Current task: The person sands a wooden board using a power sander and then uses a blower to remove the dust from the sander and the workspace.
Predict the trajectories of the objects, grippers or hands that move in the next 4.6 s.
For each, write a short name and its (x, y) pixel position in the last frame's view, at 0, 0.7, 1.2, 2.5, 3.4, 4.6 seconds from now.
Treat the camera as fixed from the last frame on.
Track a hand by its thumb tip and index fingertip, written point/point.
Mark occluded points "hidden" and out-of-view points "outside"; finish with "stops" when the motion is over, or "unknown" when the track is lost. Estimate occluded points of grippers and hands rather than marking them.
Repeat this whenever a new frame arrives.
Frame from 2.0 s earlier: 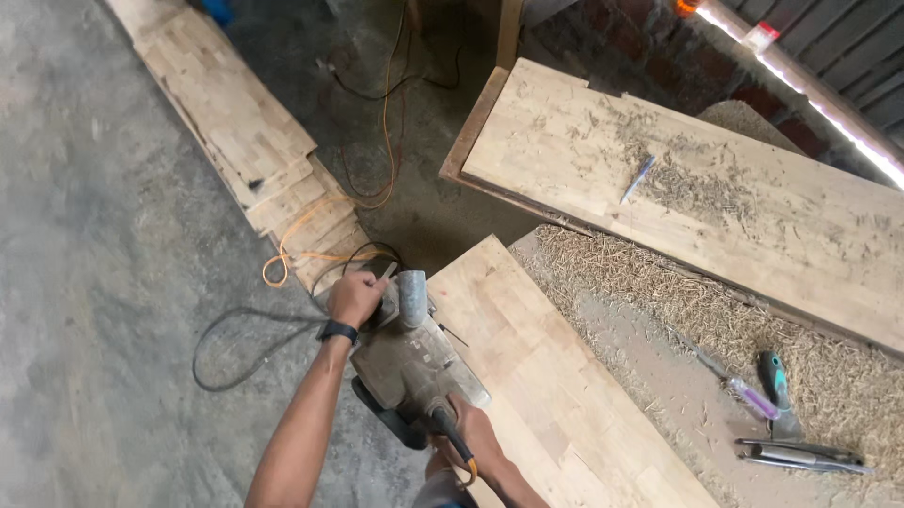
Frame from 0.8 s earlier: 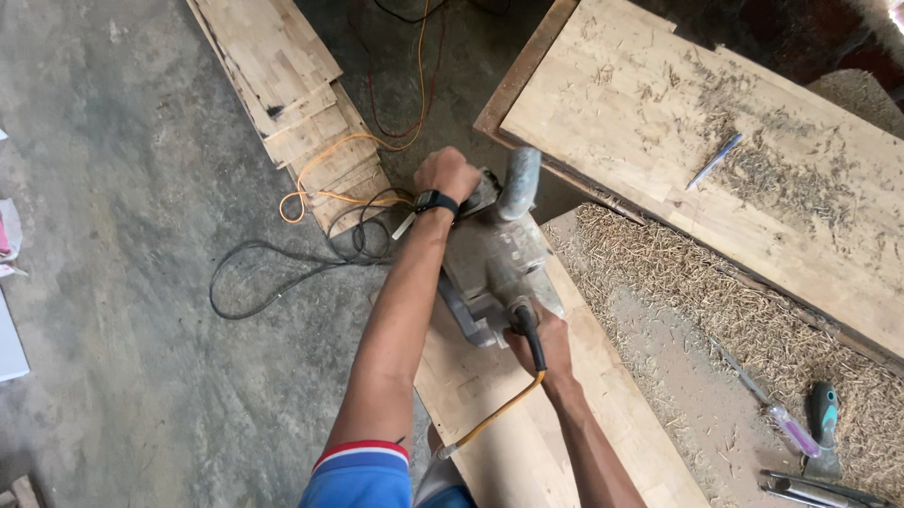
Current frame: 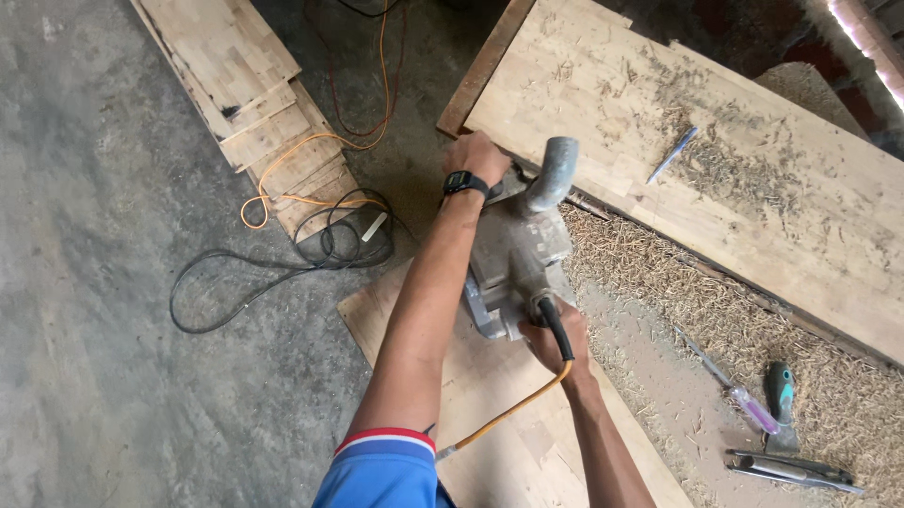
gray power sander with orange cord: (520, 250) (427, 293) (378, 324) (438, 261) (524, 259) (400, 329)
left hand: (502, 157)/(491, 164) (387, 205)/(385, 219) (340, 239)/(330, 239) (399, 175)/(391, 179) (505, 156)/(494, 174) (356, 237)/(356, 255)
right hand: (523, 326)/(534, 319) (442, 370)/(447, 357) (400, 397)/(404, 385) (461, 333)/(465, 323) (525, 336)/(538, 333) (414, 407)/(423, 390)

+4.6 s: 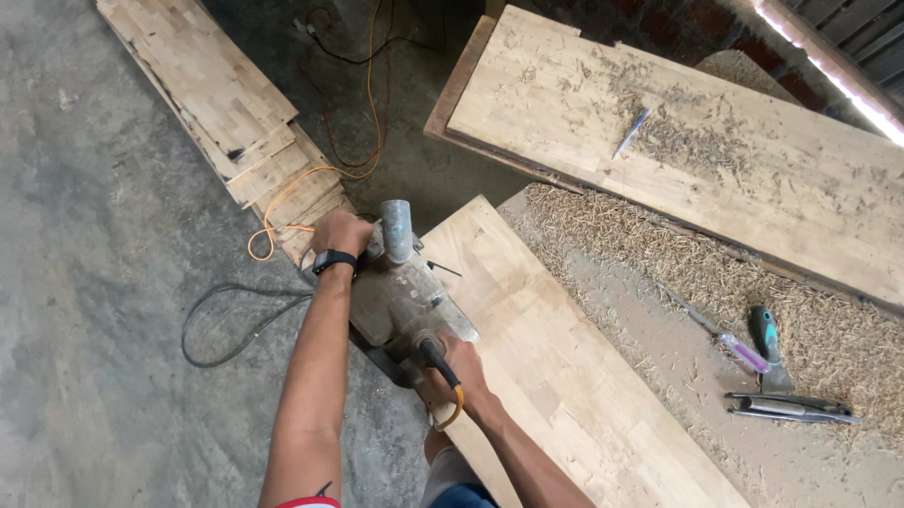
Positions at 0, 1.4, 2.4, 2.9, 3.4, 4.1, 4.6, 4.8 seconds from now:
gray power sander with orange cord: (404, 299) (459, 279) (525, 239) (487, 240) (429, 275) (376, 308) (368, 327) (380, 336)
left hand: (359, 222)/(360, 236) (418, 205)/(419, 219) (495, 158)/(494, 172) (450, 168)/(446, 174) (382, 204)/(382, 215) (330, 239)/(320, 244) (317, 259)/(311, 265) (328, 268)/(327, 272)
right hand: (424, 369)/(430, 354) (482, 350)/(488, 342) (539, 310)/(547, 302) (507, 311)/(512, 305) (456, 342)/(458, 333) (410, 369)/(413, 362) (403, 388)/(407, 377) (415, 399)/(418, 386)

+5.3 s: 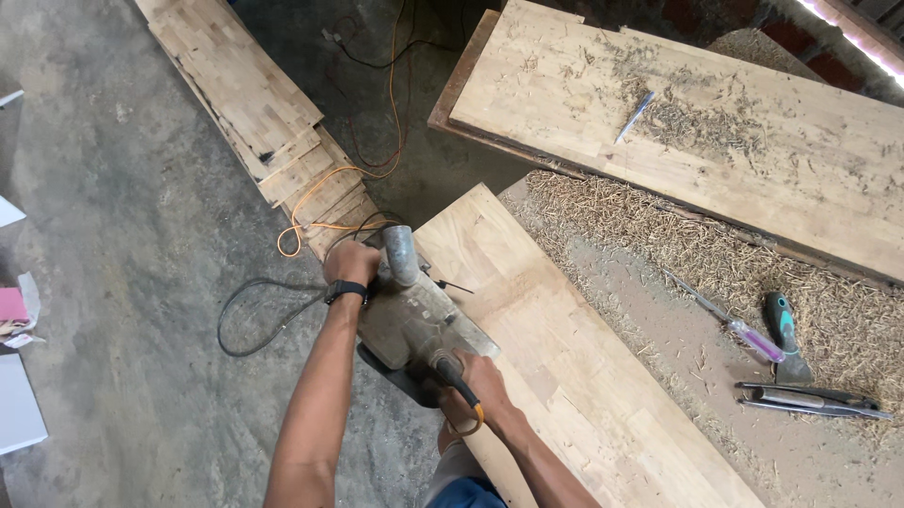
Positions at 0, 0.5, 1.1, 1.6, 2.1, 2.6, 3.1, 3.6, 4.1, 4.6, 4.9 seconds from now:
gray power sander with orange cord: (415, 320) (477, 285) (542, 250) (552, 260) (486, 283) (432, 303) (391, 313) (403, 325) (478, 296) (546, 268) (564, 265)
left hand: (368, 256)/(363, 258) (441, 213)/(434, 220) (518, 170)/(512, 179) (528, 181)/(526, 189) (457, 206)/(453, 214) (393, 228)/(393, 242) (346, 244)/(350, 255) (361, 257)/(356, 261) (443, 222)/(439, 224) (517, 188)/(513, 194) (537, 183)/(534, 190)
right hand: (452, 381)/(456, 375) (503, 353)/(507, 344) (558, 322)/(566, 315) (560, 334)/(570, 330) (502, 354)/(507, 348) (452, 372)/(457, 362) (412, 380)/(419, 367) (428, 377)/(435, 384) (499, 369)/(503, 357) (557, 344)/(566, 336) (573, 338)/(581, 332)

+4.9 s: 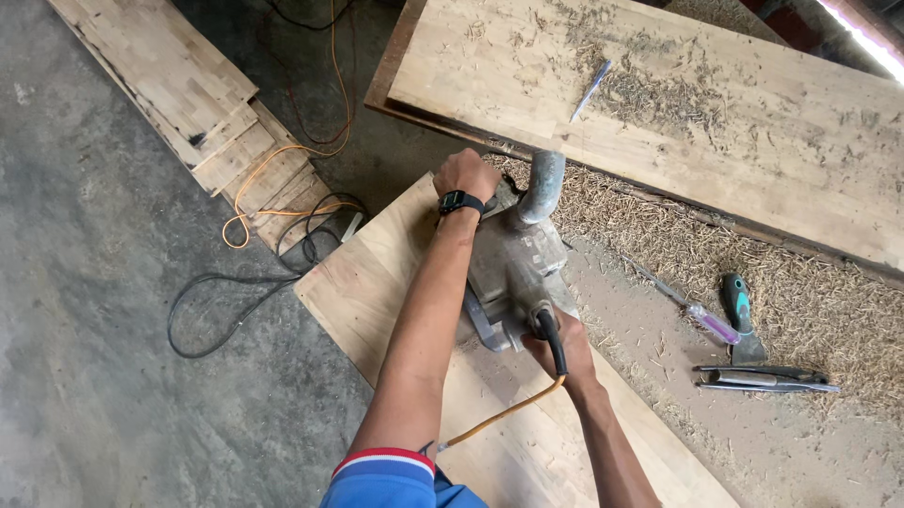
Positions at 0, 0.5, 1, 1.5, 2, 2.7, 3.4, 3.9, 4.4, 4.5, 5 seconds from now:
gray power sander with orange cord: (517, 261) (479, 294) (407, 329) (354, 352) (392, 389) (429, 353) (513, 299) (531, 289) (492, 323) (480, 333) (422, 369)
left hand: (485, 172)/(482, 178) (443, 206)/(437, 208) (359, 251)/(356, 253) (310, 276)/(298, 274) (339, 310)/(334, 307) (392, 278)/(381, 279) (484, 221)/(465, 217) (499, 205)/(489, 205) (460, 238)/(440, 237) (446, 249)/(428, 250) (377, 299)/(360, 292)
right hand: (529, 340)/(537, 331) (495, 369)/(502, 357) (433, 406)/(437, 390) (388, 421)/(392, 417) (439, 463)/(442, 459) (461, 426)/(463, 411) (543, 376)/(546, 366) (553, 369)/(561, 358) (516, 401)/(521, 391) (506, 409)/(513, 399) (454, 447)/(461, 429)

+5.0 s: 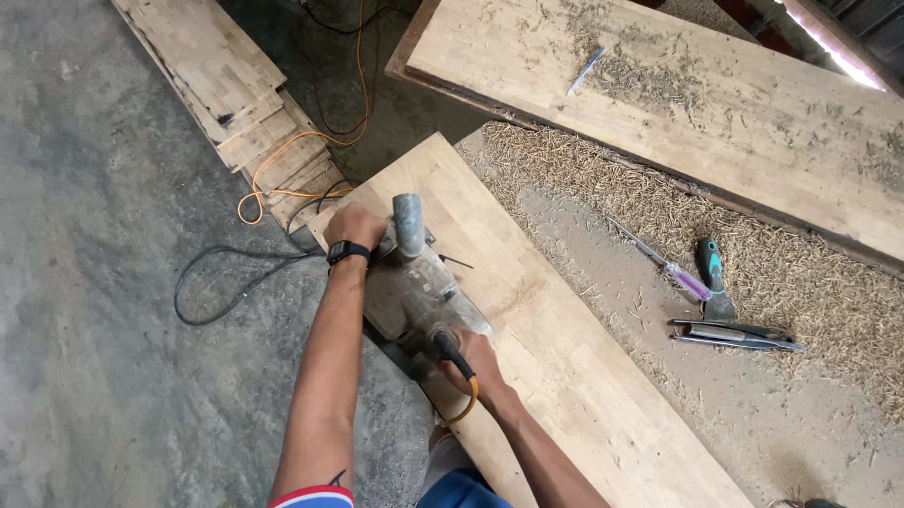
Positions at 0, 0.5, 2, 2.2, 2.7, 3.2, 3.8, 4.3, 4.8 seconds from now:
gray power sander with orange cord: (414, 292) (379, 310) (368, 186) (386, 171) (429, 157) (459, 149) (512, 212) (516, 268) (452, 299)
left hand: (379, 224)/(364, 222) (337, 239)/(331, 251) (324, 123)/(313, 135) (343, 114)/(334, 121) (392, 88)/(388, 99) (428, 76)/(426, 85) (486, 137)/(480, 144) (491, 186)/(488, 192) (432, 223)/(415, 222)
right hand: (437, 363)/(445, 350) (412, 374)/(417, 365) (404, 219)/(394, 223) (417, 205)/(410, 217) (449, 217)/(452, 212) (475, 216)/(477, 209) (527, 279)/(538, 277) (534, 340)/(549, 335) (477, 369)/(473, 364)

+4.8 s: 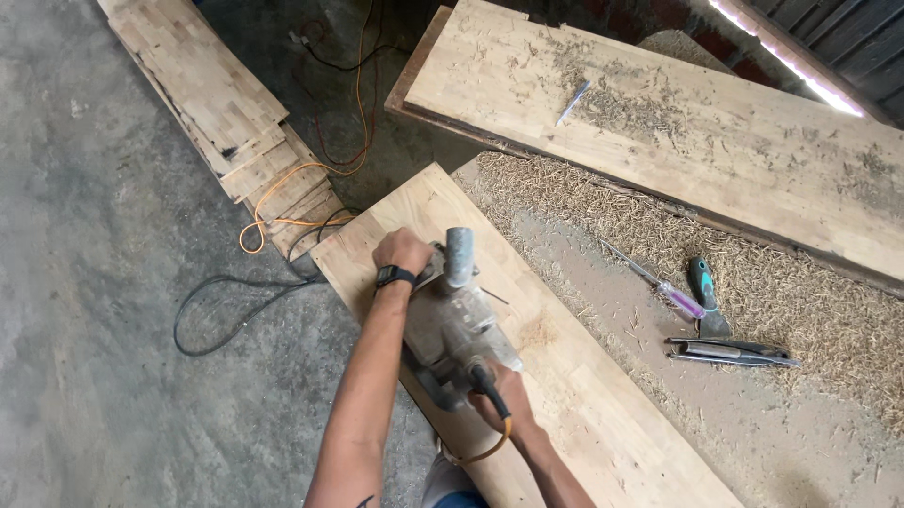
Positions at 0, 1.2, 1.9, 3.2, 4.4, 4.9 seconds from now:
gray power sander with orange cord: (452, 323) (455, 334) (526, 296) (464, 337) (349, 265) (346, 225)
left hand: (431, 249)/(414, 248) (415, 264)/(403, 261) (497, 220)/(484, 223) (438, 258)/(423, 262) (307, 200)/(301, 207) (308, 169)/(299, 180)
right hand: (478, 392)/(474, 387) (493, 405)/(485, 393) (548, 367)/(552, 357) (492, 412)/(495, 400) (374, 321)/(379, 314) (372, 259)/(372, 266)

